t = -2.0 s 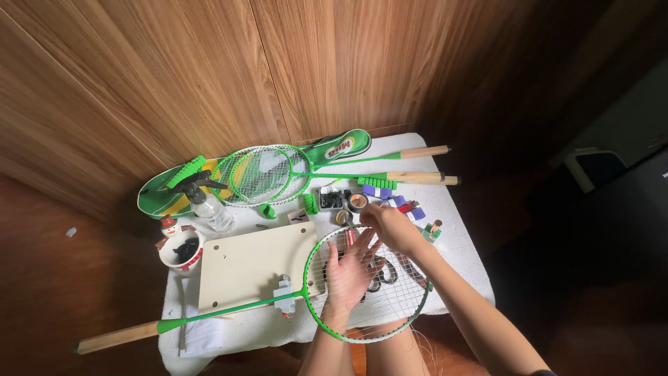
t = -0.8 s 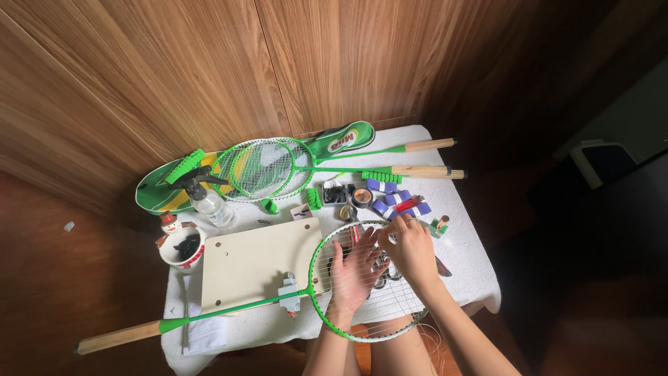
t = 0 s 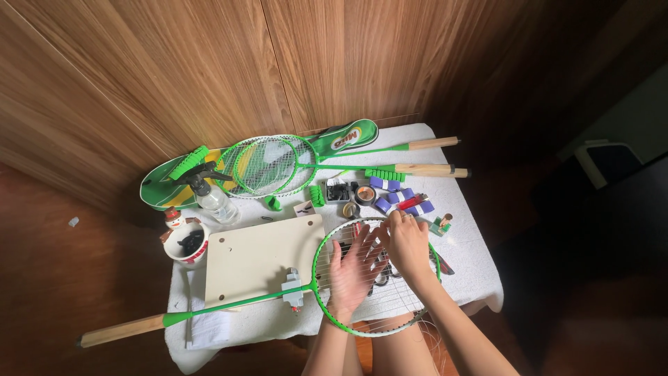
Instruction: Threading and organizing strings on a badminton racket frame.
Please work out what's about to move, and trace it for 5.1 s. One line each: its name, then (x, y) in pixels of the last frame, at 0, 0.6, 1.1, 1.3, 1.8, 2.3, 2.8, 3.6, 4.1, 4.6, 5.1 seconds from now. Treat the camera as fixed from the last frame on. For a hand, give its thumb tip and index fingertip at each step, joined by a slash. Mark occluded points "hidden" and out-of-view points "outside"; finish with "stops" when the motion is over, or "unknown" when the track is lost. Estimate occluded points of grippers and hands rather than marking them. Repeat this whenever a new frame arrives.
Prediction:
thin white racket string: (384, 228) (386, 227) (365, 205) (367, 210) (375, 218) (378, 217) stops
left hand: (333, 241)/(368, 227) (354, 296)/(372, 291) (348, 227)/(341, 207) (367, 212)/(363, 205) (370, 224)/(369, 223) (374, 228)/(368, 228) (375, 225)/(371, 227) (375, 227)/(371, 226) (376, 225)/(373, 225) (372, 230)/(369, 229) (368, 230)/(359, 221)
right hand: (379, 228)/(390, 226) (390, 229)/(391, 224) (368, 202)/(367, 201) (370, 207)/(369, 203) (380, 221)/(375, 219) (390, 205)/(384, 199) (389, 205)/(383, 199) (394, 200)/(388, 196) (392, 202)/(387, 195) (395, 203)/(388, 199) (385, 214)/(380, 214)

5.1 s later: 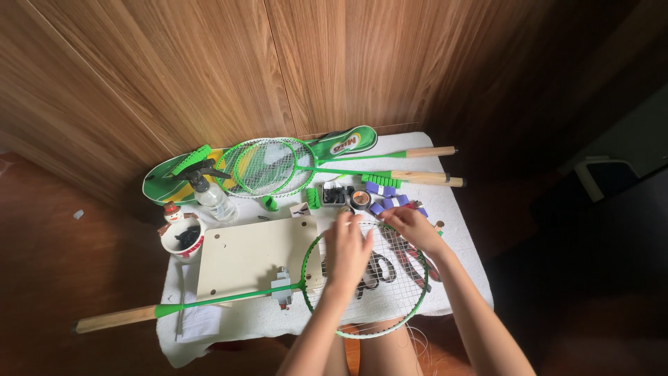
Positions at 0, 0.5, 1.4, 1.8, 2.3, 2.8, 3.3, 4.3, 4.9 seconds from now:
thin white racket string: (380, 217) (385, 207) (466, 183) (406, 210) (454, 181) (408, 203) (481, 176) (481, 177) (381, 215)
left hand: (367, 231)/(359, 222) (317, 260)/(310, 251) (310, 255)/(306, 256) (311, 259)/(310, 257) (308, 258)/(310, 258) stops
right hand: (385, 217)/(380, 217) (383, 205)/(382, 211) (490, 161)/(483, 164) (410, 206)/(403, 200) (443, 193)/(436, 191) (416, 210)/(405, 205) (488, 177)/(488, 178) (500, 182)/(490, 175) (380, 221)/(371, 210)

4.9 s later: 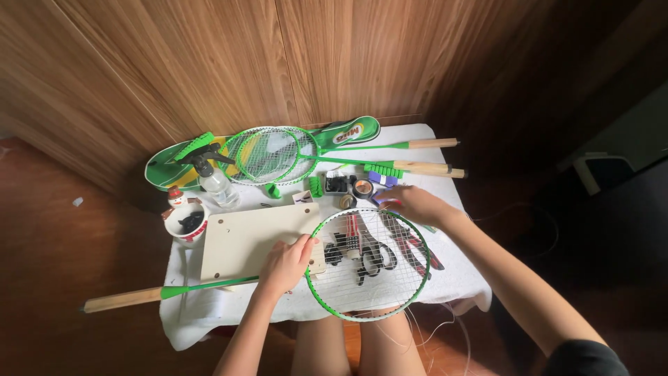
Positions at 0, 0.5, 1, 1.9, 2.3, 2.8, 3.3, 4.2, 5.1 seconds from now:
thin white racket string: (384, 204) (494, 186) (386, 201) (404, 193) (418, 178) (413, 176) (448, 169) (398, 192) (389, 196)
right hand: (383, 209)/(375, 199) (532, 176)/(544, 182) (385, 205)/(379, 197) (405, 199)/(395, 186) (423, 181)/(416, 180) (413, 180)/(408, 166) (450, 170)/(446, 171) (401, 193)/(395, 192) (388, 203)/(384, 201)

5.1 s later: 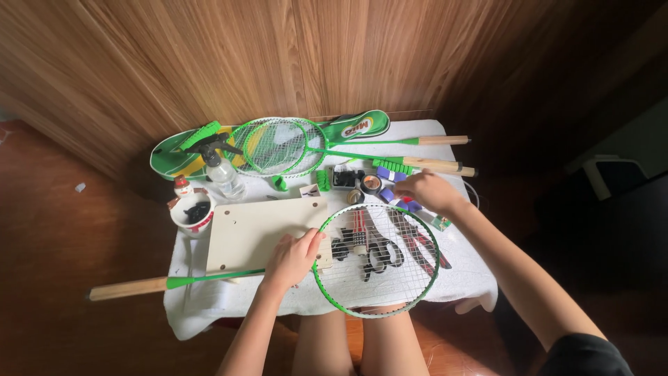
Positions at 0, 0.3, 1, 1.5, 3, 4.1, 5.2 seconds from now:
thin white racket string: (397, 192) (417, 182) (378, 191) (396, 182) (396, 180) (387, 193) (389, 185)
left hand: (319, 237)/(320, 238) (320, 238)/(318, 239) (321, 236)/(317, 239) (322, 235)/(320, 239) (389, 264)/(396, 256) (385, 244)/(389, 231) (319, 238)/(321, 217)
right hand: (396, 199)/(392, 196) (416, 189)/(414, 179) (379, 186)/(377, 201) (395, 179)/(394, 188) (401, 170)/(393, 181) (395, 188)/(382, 196) (386, 181)/(388, 195)

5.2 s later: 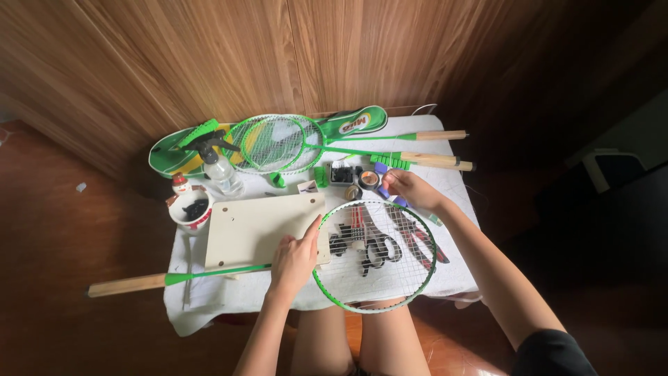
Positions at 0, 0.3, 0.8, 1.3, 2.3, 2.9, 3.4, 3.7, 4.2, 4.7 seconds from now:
thin white racket string: (385, 183) (404, 174) (386, 185) (376, 185) (378, 198) (380, 197) (379, 198) (378, 198) (381, 199) (383, 195)
left hand: (316, 236)/(318, 215) (314, 237)/(317, 217) (296, 291)/(295, 278) (364, 281)/(377, 274) (349, 219)/(380, 206) (345, 218)/(386, 206) (342, 218)/(384, 206) stops
right hand: (383, 179)/(385, 192) (401, 184)/(403, 156) (390, 183)/(389, 186) (381, 185)/(377, 183) (381, 194)/(378, 198) (387, 193)/(379, 193) (384, 196)/(378, 197) (384, 197)/(379, 196) (385, 199)/(381, 198) (386, 195)/(385, 192)

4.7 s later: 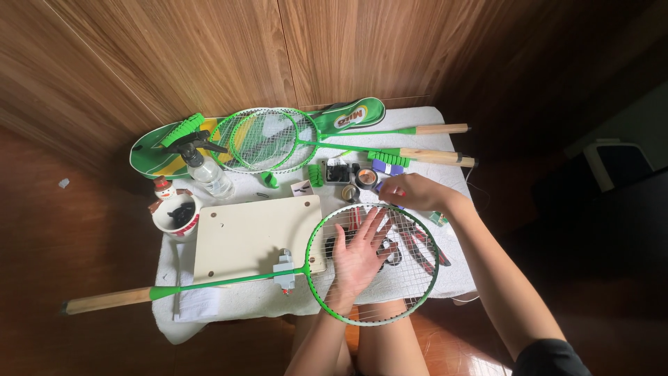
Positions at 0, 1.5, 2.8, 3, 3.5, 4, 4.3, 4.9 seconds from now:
thin white racket string: (380, 198) (377, 203) (375, 215) (373, 217) (372, 219) (369, 232) stops
left hand: (334, 223)/(376, 209) (334, 224)/(375, 211) (331, 225)/(378, 216) (330, 229)/(375, 218) (328, 234)/(375, 219) (330, 237)/(372, 229) (328, 239)/(374, 231) (325, 249)/(366, 233)
right hand: (382, 198)/(382, 195) (381, 203)/(377, 200) (380, 220)/(376, 215) (374, 223)/(375, 213) (377, 225)/(374, 215) (374, 237)/(372, 235) (376, 235)/(374, 226) (368, 238)/(375, 228)

